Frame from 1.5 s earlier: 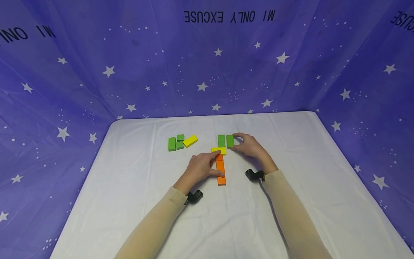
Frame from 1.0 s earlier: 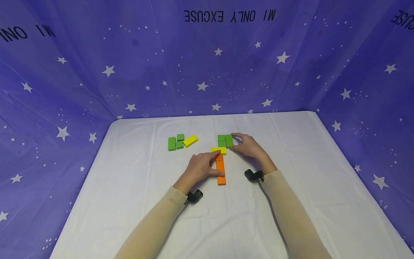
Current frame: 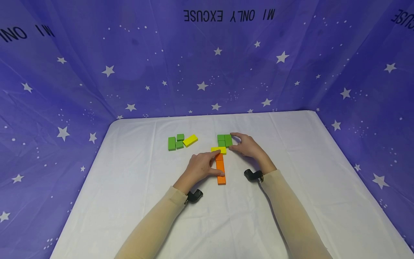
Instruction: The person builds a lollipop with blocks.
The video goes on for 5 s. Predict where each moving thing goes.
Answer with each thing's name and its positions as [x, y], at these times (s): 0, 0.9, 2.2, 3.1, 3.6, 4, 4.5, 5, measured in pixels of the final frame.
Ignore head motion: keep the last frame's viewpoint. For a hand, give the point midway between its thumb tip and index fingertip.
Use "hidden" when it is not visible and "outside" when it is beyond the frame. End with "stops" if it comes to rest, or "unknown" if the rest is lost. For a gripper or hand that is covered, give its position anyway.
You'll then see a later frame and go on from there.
left hand: [222, 164] [222, 163] [222, 163] [219, 158] [198, 145] [185, 143] [177, 144] [175, 145]
right hand: [229, 141] [227, 141] [222, 152] stops

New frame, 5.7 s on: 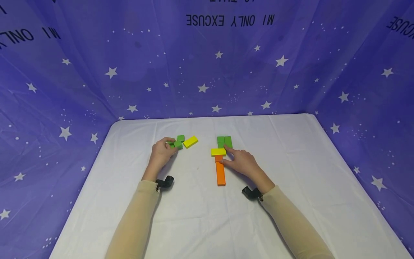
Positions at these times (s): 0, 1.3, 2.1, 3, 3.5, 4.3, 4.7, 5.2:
small green square block: [178, 145] [201, 143] [210, 144] [213, 146] stops
left hand: [174, 145] [198, 144] [207, 145] [208, 145] [209, 145] [205, 142] [192, 135] [180, 136]

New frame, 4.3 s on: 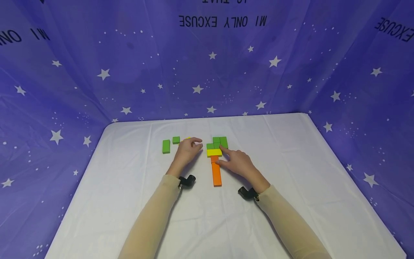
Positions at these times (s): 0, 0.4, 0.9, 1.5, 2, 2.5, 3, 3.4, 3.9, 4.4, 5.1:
small green square block: [176, 140] [176, 140] [176, 140] [176, 139] [175, 138] [178, 135] [193, 135] [204, 139] [207, 139] stops
left hand: [201, 143] [187, 137] [175, 137] [172, 139] [170, 139] [174, 135] [190, 136] [200, 140] [203, 140] stops

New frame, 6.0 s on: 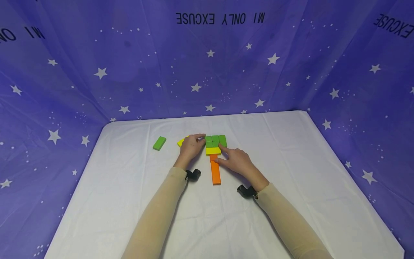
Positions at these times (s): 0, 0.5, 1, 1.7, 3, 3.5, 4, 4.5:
green rectangular block: [159, 143] [159, 143] [159, 143] [159, 143] [161, 143] [166, 139] [178, 136] [192, 138]
left hand: [204, 137] [203, 137] [187, 139] [159, 140] [159, 144] [163, 140] [175, 137] [190, 140]

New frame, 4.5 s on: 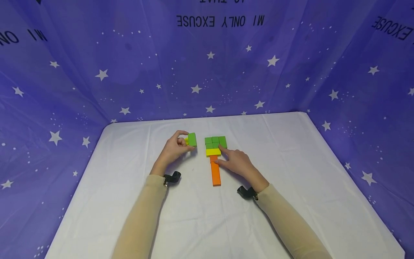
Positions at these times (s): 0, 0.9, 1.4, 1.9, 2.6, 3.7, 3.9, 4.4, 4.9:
green rectangular block: [192, 140] [199, 145] stops
left hand: [190, 141] [197, 146] [199, 145] [199, 145] [199, 148] [190, 142] [185, 142] [178, 145] [178, 147]

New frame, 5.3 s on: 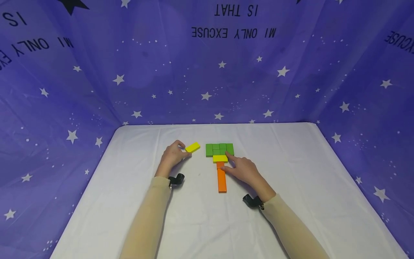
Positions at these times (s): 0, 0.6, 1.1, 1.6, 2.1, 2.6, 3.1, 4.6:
yellow rectangular block: [193, 147] [193, 148] [192, 147] [191, 144] [195, 139] [202, 136] [209, 135] [218, 140]
left hand: [186, 152] [186, 151] [185, 150] [185, 147] [188, 141] [196, 138] [203, 137] [213, 141]

